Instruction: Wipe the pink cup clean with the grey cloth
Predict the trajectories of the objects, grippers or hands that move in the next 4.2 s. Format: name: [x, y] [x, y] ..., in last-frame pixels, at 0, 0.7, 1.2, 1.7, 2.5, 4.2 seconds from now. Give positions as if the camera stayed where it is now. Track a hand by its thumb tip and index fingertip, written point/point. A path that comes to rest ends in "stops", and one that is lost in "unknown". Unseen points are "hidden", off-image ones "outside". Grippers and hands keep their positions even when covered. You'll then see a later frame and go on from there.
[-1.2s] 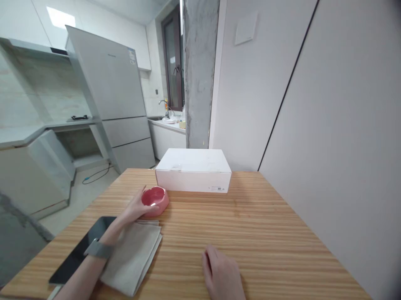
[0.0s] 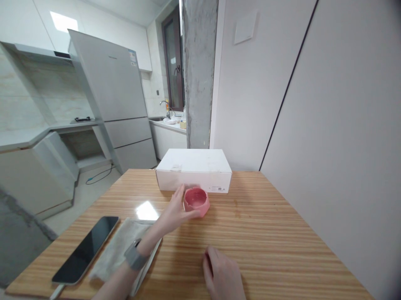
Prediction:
pink cup: hidden [196, 202] [196, 202] [196, 202] [197, 201] [185, 235]
grey cloth: [125, 253] [131, 243] [167, 234] [203, 246] [219, 189] [193, 214]
right hand: [209, 254]/[205, 264] [207, 254]/[205, 264] [204, 237]/[195, 242] [221, 236]/[211, 243] [223, 197]/[220, 195] [198, 251]/[185, 230]

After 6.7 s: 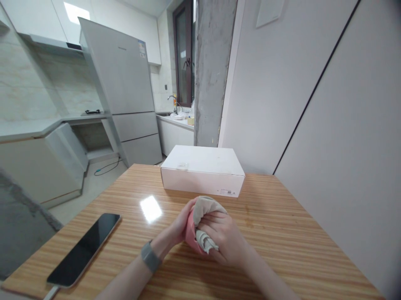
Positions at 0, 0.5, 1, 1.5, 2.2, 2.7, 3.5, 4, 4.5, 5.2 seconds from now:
pink cup: [193, 231] [204, 213] [196, 233] [200, 217] [201, 220] [193, 233] [191, 239] [198, 217] [196, 227] [194, 231]
grey cloth: [206, 222] [219, 207] [209, 223] [215, 218] [215, 217] [208, 225] [206, 231] [211, 221] [211, 220] [208, 226]
left hand: [198, 198]/[207, 209] [204, 200]/[214, 199] [201, 203]/[209, 209] [200, 200]/[213, 204] [203, 202]/[214, 203] [203, 203]/[210, 209] [203, 206]/[212, 214] [200, 201]/[211, 206] [200, 201]/[211, 206] [202, 201]/[210, 209]
right hand: [205, 246]/[196, 237] [214, 221]/[206, 219] [207, 251]/[196, 234] [209, 241]/[199, 223] [212, 239]/[201, 224] [204, 251]/[195, 233] [201, 254]/[192, 239] [204, 242]/[196, 226] [205, 242]/[197, 226] [203, 247]/[193, 232]

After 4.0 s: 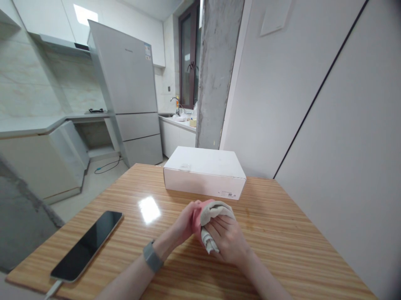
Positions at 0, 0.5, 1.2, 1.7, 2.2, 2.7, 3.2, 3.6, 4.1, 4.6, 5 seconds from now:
pink cup: [200, 217] [198, 228] [196, 232] [203, 222] [199, 225] [202, 206] [209, 219] [215, 214] [213, 220] [214, 223] [217, 221]
grey cloth: [213, 222] [212, 221] [210, 226] [219, 220] [214, 219] [231, 209] [226, 217] [230, 211] [227, 210] [228, 213] [229, 209]
left hand: [203, 202]/[213, 207] [202, 202]/[212, 208] [205, 202]/[212, 211] [203, 203]/[215, 212] [206, 202]/[211, 208] [190, 190]/[201, 193] [199, 197]/[212, 205] [204, 200]/[215, 203] [204, 201]/[214, 207] [204, 203]/[216, 207] [207, 205]/[215, 212]
right hand: [206, 242]/[198, 227] [207, 243]/[199, 227] [205, 247]/[195, 232] [212, 244]/[203, 226] [207, 241]/[200, 222] [238, 199]/[229, 196] [225, 202]/[218, 200] [229, 200]/[224, 198] [227, 201]/[220, 200] [224, 205]/[219, 202] [226, 202]/[222, 200]

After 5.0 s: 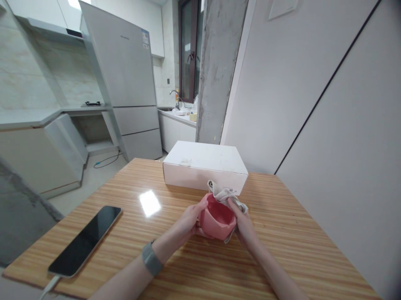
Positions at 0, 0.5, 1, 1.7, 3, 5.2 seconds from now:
pink cup: [217, 217] [218, 220] [217, 216] hidden [216, 223] [211, 206]

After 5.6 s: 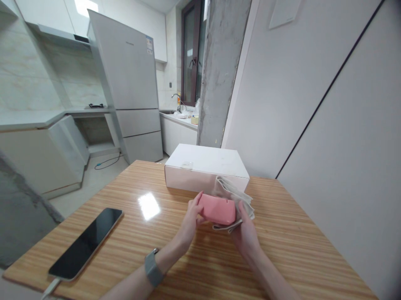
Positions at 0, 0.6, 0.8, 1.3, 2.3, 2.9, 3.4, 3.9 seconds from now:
pink cup: [212, 209] [211, 207] [206, 205] [216, 207] [220, 213] [216, 209] [216, 211] [218, 208]
grey cloth: [237, 203] [234, 203] [227, 207] [237, 204] [240, 201] [237, 204] [238, 203] hidden
right hand: [235, 201]/[227, 195] [236, 201]/[224, 197] [228, 210]/[224, 203] [237, 200]/[227, 196] [243, 198]/[231, 194] [237, 202]/[231, 196] [239, 202]/[227, 193] unknown

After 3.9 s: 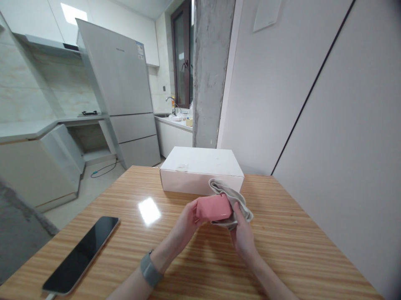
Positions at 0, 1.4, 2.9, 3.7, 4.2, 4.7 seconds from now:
left hand: [201, 201]/[209, 199] [207, 215]/[212, 199] [213, 216]/[202, 198] [209, 211]/[207, 201] stops

